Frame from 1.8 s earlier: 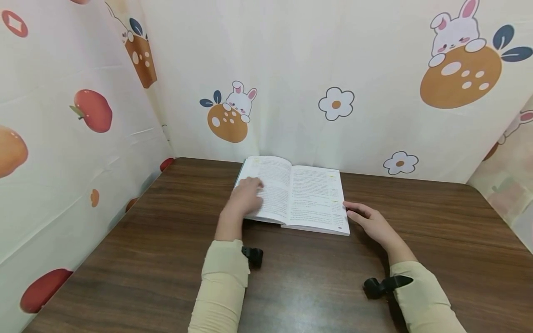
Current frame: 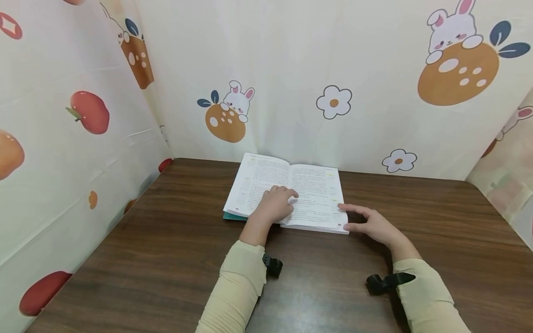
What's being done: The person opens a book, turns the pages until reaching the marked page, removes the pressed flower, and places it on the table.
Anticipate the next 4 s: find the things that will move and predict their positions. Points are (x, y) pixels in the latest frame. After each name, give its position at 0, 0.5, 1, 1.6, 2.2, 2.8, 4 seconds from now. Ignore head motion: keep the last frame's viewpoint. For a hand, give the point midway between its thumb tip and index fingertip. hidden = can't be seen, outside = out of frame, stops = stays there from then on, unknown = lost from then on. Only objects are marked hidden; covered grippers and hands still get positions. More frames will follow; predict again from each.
left hand: (294, 202) (319, 215) (320, 220) (317, 216) (307, 196) (274, 177) (240, 207)
right hand: (342, 218) (342, 214) (343, 212) (350, 201) (344, 212) (344, 212) unknown

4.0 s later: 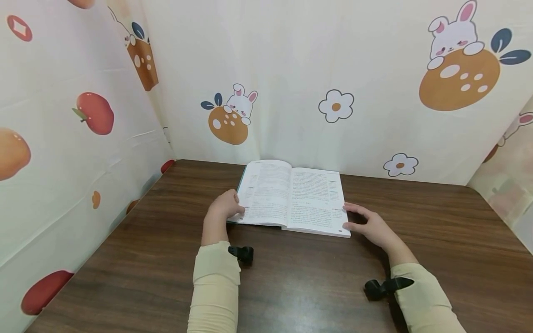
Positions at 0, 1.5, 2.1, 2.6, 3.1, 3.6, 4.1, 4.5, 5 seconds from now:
left hand: (241, 209) (286, 205) (314, 221) (314, 224) (316, 215) (297, 192) (266, 176) (246, 182) (243, 204)

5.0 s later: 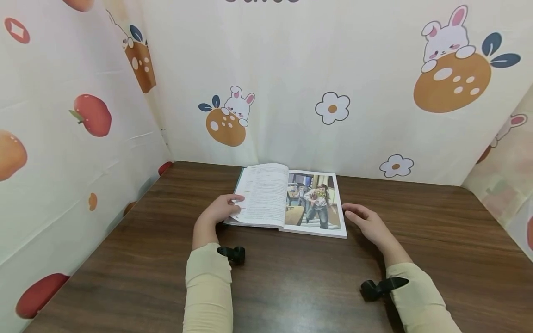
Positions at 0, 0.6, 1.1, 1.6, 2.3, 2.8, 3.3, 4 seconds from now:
yellow pressed flower: (320, 194) (323, 194) (329, 194) (360, 193) (370, 203) stops
left hand: (240, 205) (241, 208) (242, 207) (241, 206) (241, 206) (240, 204) (241, 190) unknown
right hand: (347, 210) (342, 200) (342, 203) (374, 199) (388, 208) (416, 202) (411, 202) unknown

